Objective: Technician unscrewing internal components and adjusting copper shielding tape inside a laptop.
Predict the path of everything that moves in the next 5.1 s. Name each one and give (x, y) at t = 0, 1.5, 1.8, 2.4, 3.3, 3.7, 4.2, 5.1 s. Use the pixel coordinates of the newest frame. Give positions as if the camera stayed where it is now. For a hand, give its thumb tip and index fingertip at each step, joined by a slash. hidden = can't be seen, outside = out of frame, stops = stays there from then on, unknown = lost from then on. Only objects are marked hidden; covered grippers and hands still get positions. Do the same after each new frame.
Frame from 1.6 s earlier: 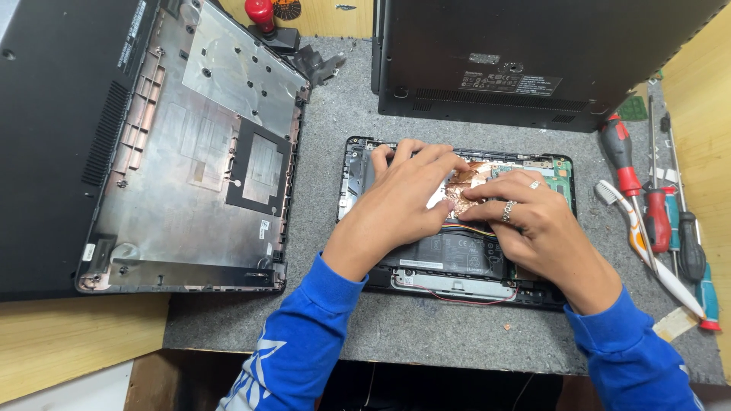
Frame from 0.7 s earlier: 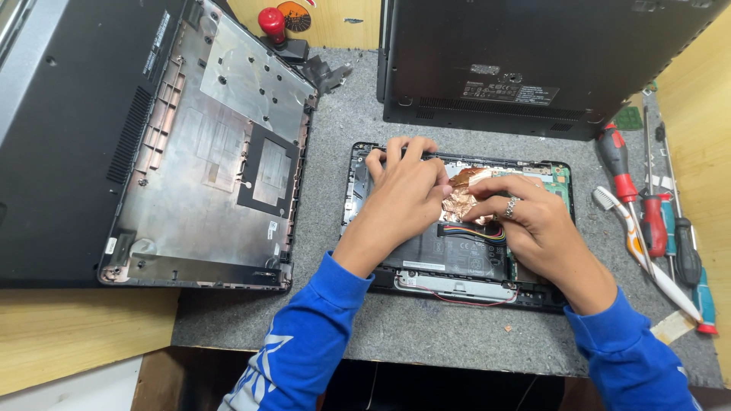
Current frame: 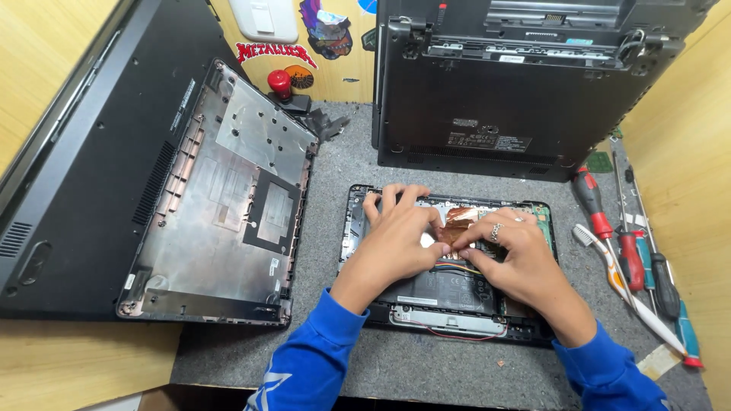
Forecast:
right hand: (463, 252)/(457, 248) (458, 258)/(466, 233) (454, 256)/(461, 232) (456, 255)/(461, 219) (455, 258)/(453, 235) stops

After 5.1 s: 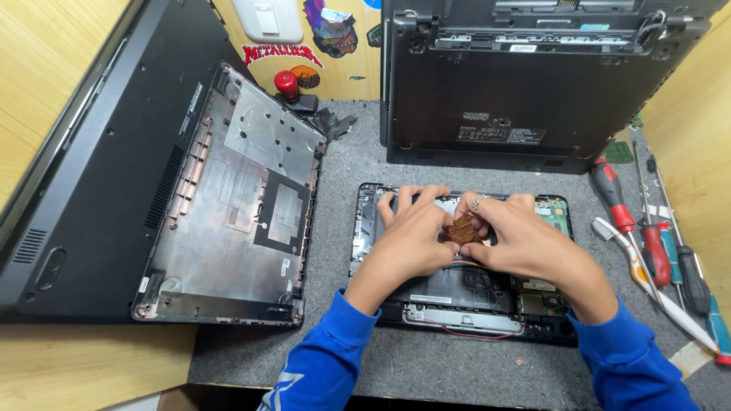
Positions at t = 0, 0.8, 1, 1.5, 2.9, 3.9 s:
left hand: (448, 251)/(448, 249) (451, 247)/(439, 248) (453, 248)/(441, 252) (450, 248)/(441, 250) (451, 243)/(452, 239) (446, 244)/(458, 230)
right hand: (465, 256)/(463, 233) (492, 233)/(478, 216) (481, 257)/(471, 251) (483, 260)/(468, 254) (476, 261)/(475, 252) (472, 251)/(481, 248)

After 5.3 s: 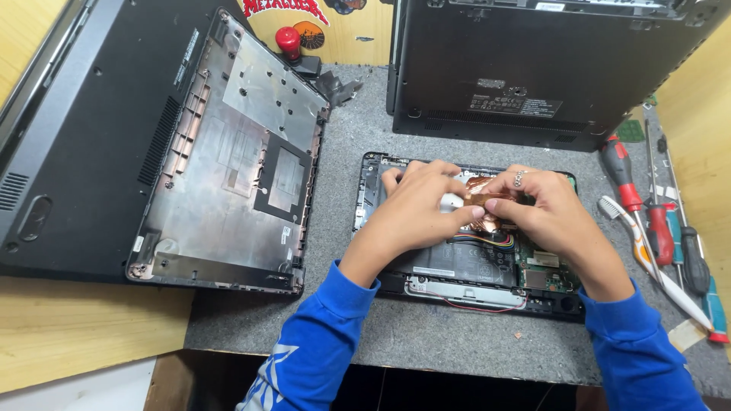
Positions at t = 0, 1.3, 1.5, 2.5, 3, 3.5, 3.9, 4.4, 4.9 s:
left hand: (483, 212)/(473, 211) (453, 222)/(447, 223) (450, 222)/(446, 221) (458, 216)/(451, 217) (467, 200)/(468, 205) (458, 185)/(471, 182) (455, 173)/(470, 187) (457, 159)/(472, 128) (477, 206)/(485, 185)
right hand: (489, 203)/(480, 202) (476, 220)/(493, 225) (471, 219)/(494, 225) (472, 222)/(472, 204) (498, 208)/(488, 197) (497, 199)/(494, 183) (504, 191)/(503, 178) (511, 186)/(516, 155) (487, 206)/(484, 173)

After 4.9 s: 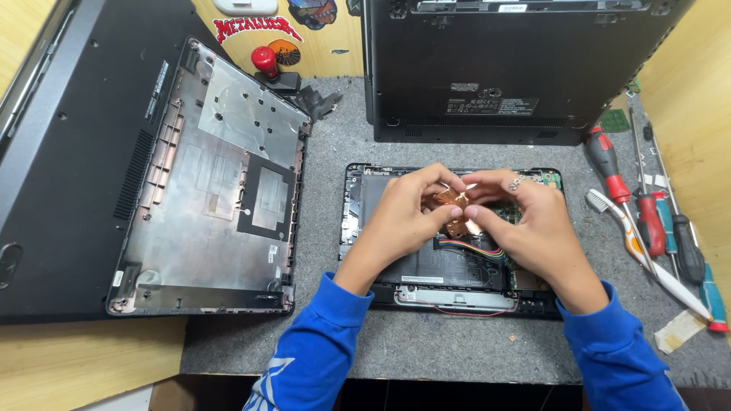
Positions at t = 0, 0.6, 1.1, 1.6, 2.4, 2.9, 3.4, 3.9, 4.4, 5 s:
left hand: (459, 212)/(465, 191) (460, 209)/(476, 175) (464, 200)/(474, 176) (458, 219)/(464, 187) (453, 215)/(459, 183) (452, 219)/(458, 201) (454, 216)/(463, 199) (459, 220)/(467, 205) (454, 221)/(464, 208) (452, 219)/(461, 203)
right hand: (469, 211)/(464, 178) (469, 220)/(464, 175) (481, 214)/(470, 188) (474, 222)/(465, 195) (472, 207)/(477, 187) (476, 212)/(473, 205) (484, 212)/(482, 209) (503, 206)/(477, 204) (505, 198)/(495, 188) (477, 218)/(476, 209)

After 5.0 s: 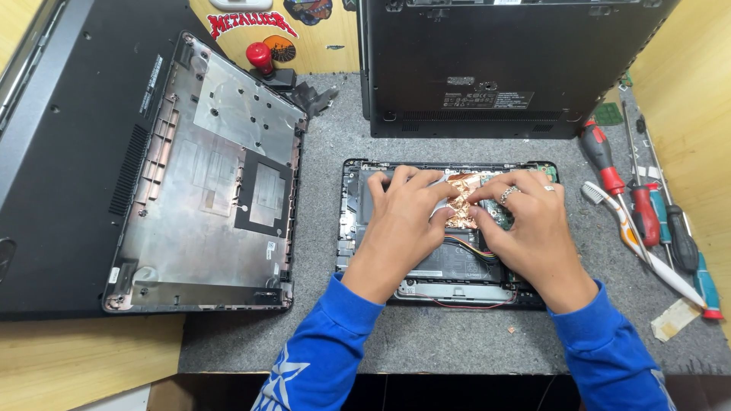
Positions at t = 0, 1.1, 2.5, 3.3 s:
left hand: (449, 212)/(458, 197) (447, 217)/(446, 177) (442, 218)/(449, 210) (451, 208)/(447, 192)
right hand: (473, 212)/(472, 203) (459, 213)/(468, 192) (464, 218)/(462, 208) (452, 226)/(459, 228)

